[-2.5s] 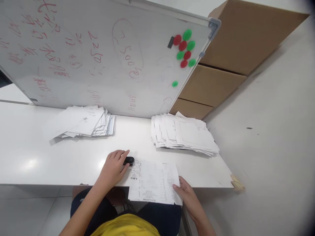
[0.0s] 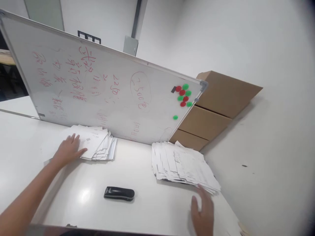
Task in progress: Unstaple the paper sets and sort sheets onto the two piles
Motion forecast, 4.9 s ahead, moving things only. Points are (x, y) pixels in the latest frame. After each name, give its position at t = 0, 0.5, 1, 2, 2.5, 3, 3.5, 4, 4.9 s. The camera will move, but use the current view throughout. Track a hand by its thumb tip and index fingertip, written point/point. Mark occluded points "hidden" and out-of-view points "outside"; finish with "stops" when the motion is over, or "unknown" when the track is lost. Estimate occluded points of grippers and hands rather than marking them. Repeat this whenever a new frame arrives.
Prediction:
black stapler: (119, 193) (119, 193) (119, 193) (119, 193) (119, 193) (119, 193) (119, 193) (125, 189) (127, 190)
paper set with title page: (79, 141) (119, 185) (164, 216) (190, 217) (181, 197) (180, 203) (181, 212) (163, 217) (156, 218)
left hand: (87, 144)/(83, 140) (122, 197)/(126, 195) (98, 156)/(97, 149) (170, 214)/(161, 188) (162, 196)/(151, 172) (160, 193)/(157, 178) (149, 198)/(152, 193) (124, 194)/(125, 188) (131, 187)/(131, 175)
right hand: (194, 196)/(194, 187) (162, 206)/(154, 199) (176, 229)/(174, 214) (205, 230)/(200, 223) (187, 217)/(188, 211) (186, 215)/(189, 210) (193, 223)/(190, 216) (178, 229)/(174, 218) (173, 226)/(167, 212)

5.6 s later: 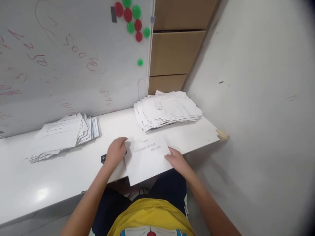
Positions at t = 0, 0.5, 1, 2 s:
paper set with title page: (148, 158) (175, 109) (172, 109) (172, 109)
left hand: (121, 141)/(124, 139) (66, 152)/(64, 143) (73, 153)/(77, 146) (70, 147)/(74, 143)
right hand: (168, 155)/(160, 149) (185, 112)/(185, 106) (172, 123)/(172, 116) (157, 143)/(158, 140)

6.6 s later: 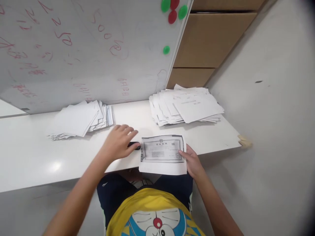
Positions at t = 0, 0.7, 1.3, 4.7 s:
paper set with certificate print: (163, 155) (159, 159) (163, 161) (189, 105)
right hand: (178, 149)/(177, 143) (173, 154)/(172, 147) (178, 156)/(176, 149) (207, 150)/(213, 149)

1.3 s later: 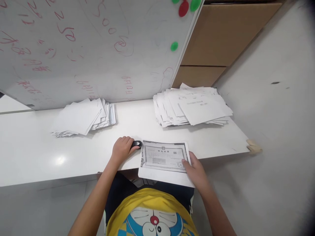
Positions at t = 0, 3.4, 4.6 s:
paper set with certificate print: (165, 163) (195, 106) (195, 106)
sheet with two barcodes: hidden (76, 120) (158, 144)
left hand: (139, 147)/(133, 144) (92, 131)/(85, 122) (93, 133)/(88, 124)
right hand: (182, 159)/(180, 152) (215, 157)/(222, 156) (168, 155)/(170, 150)

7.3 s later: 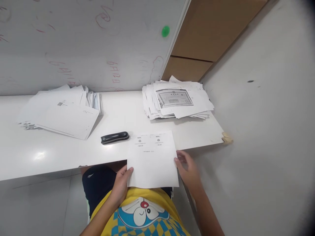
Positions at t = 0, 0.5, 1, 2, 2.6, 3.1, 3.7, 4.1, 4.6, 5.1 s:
black stapler: (115, 138) (115, 138) (115, 138) (115, 138) (115, 138) (115, 138) (111, 141) (113, 139) (109, 142) (111, 138)
sheet with two barcodes: (152, 143) (152, 144) (137, 143) (145, 140) (142, 140) (145, 141) hidden hidden hidden hidden
white sheet with one text line: (153, 167) (155, 170) (152, 163) (139, 148) (140, 147) (142, 145) (150, 147) (149, 148) (145, 148) (156, 136)
left hand: (134, 167)/(136, 163) (137, 167)/(140, 164) (133, 171)/(136, 169) (117, 150)/(120, 147) (121, 150)/(115, 145) (118, 150)/(121, 151) (117, 141)/(115, 135) (117, 141)/(115, 135) (126, 138)/(129, 128) (121, 137)/(123, 128)

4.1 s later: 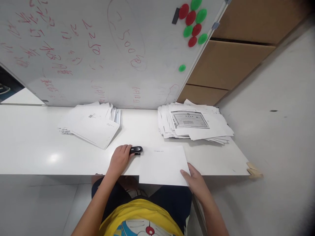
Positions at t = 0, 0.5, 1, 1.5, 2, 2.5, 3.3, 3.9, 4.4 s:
white sheet with one text line: (164, 165) (159, 164) (172, 155) (196, 117) (196, 120) stops
blank white sheets: hidden hidden hidden hidden (86, 126) (85, 119) (132, 153) (117, 151) hidden
blank white sheet: hidden hidden hidden hidden hidden hidden (155, 160) (171, 148) (76, 119)
left hand: (134, 153)/(132, 147) (143, 151)/(146, 143) (138, 150)/(140, 142) (137, 151)/(137, 150) (103, 149)/(101, 138) (88, 129)/(91, 122) unknown
right hand: (181, 170)/(178, 163) (176, 167)/(173, 161) (193, 149)/(187, 140) (207, 123)/(213, 115) (204, 125)/(207, 122) (173, 147)/(174, 137) (156, 158)/(158, 150) (178, 150)/(178, 147) (89, 121)/(90, 115)

